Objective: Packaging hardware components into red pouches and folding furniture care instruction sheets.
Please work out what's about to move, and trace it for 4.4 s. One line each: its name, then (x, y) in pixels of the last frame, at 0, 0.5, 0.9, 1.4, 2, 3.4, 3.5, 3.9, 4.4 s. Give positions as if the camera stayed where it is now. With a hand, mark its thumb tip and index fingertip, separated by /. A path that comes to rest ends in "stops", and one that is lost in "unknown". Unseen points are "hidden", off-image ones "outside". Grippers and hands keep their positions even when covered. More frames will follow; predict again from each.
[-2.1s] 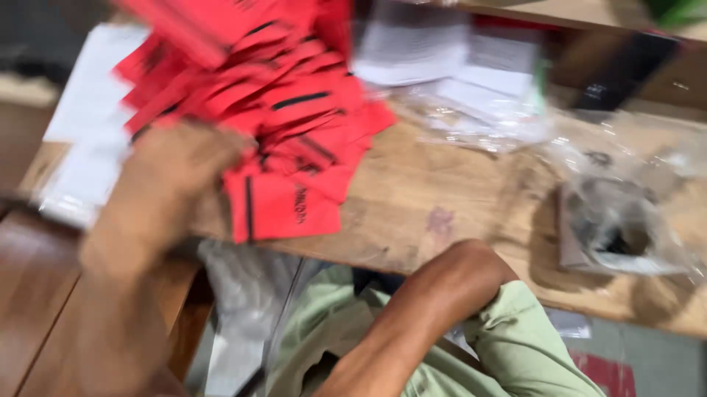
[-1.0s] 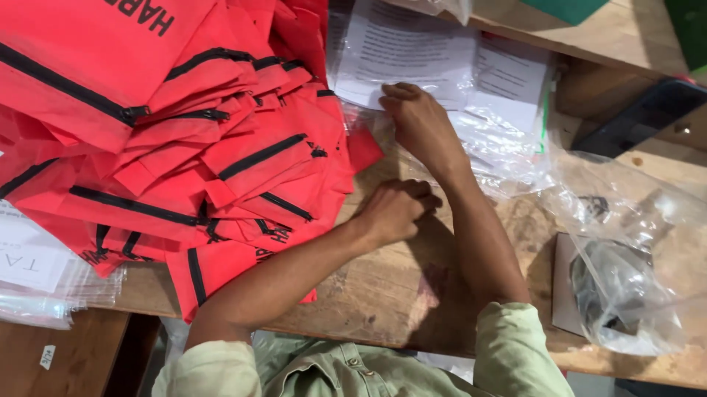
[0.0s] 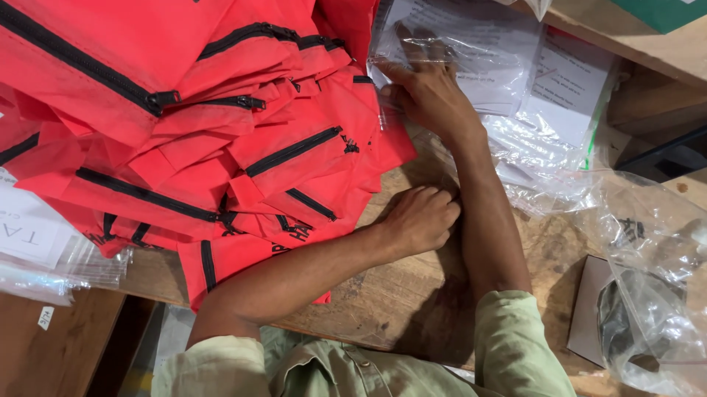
white printed care instruction sheet: (458, 55) (458, 55) (458, 55) (458, 55) (458, 55) (456, 63) (451, 72) (628, 209) (558, 225)
left hand: (443, 224)/(445, 218) (443, 227)/(449, 218) (446, 228)/(452, 221) (448, 227)/(456, 218) (447, 229)/(456, 218) (444, 230)/(461, 218) (444, 231)/(467, 220) (485, 256)/(487, 242) (486, 220)/(487, 150)
right hand: (386, 91)/(377, 62) (420, 98)/(418, 58) (453, 110)/(461, 67) (457, 120)/(464, 74) (446, 117)/(457, 68) (454, 89)/(441, 90) (447, 114)/(440, 109) outside (467, 282)/(477, 261)

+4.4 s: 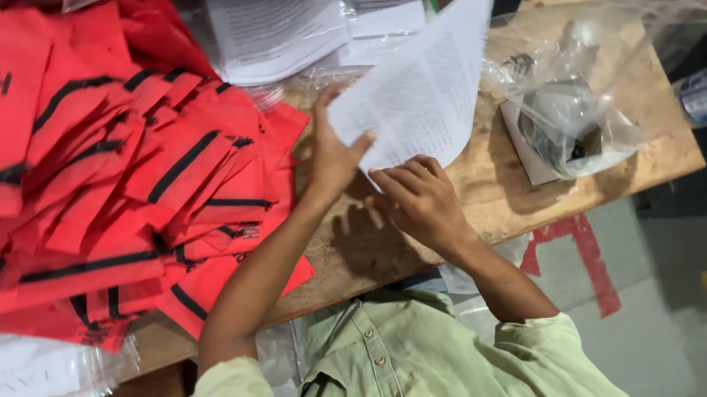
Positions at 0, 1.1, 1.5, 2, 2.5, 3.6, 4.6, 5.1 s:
white printed care instruction sheet: (418, 97) (396, 133) (418, 121) (381, 160) (380, 162) (381, 178) (369, 194) (370, 185)
left hand: (378, 134)/(339, 79) (328, 127)/(317, 111) (350, 146)/(352, 131) (341, 138)/(336, 120) (339, 138)/(335, 120) (337, 146)/(315, 110) (328, 157)/(328, 109) (342, 142)/(341, 103)
right hand: (390, 191)/(379, 168) (522, 160)/(482, 124) (457, 162)/(458, 145) (433, 187)/(411, 176) (424, 204)/(403, 183) (449, 198)/(423, 168) (411, 207)/(407, 181) (447, 216)/(447, 186)

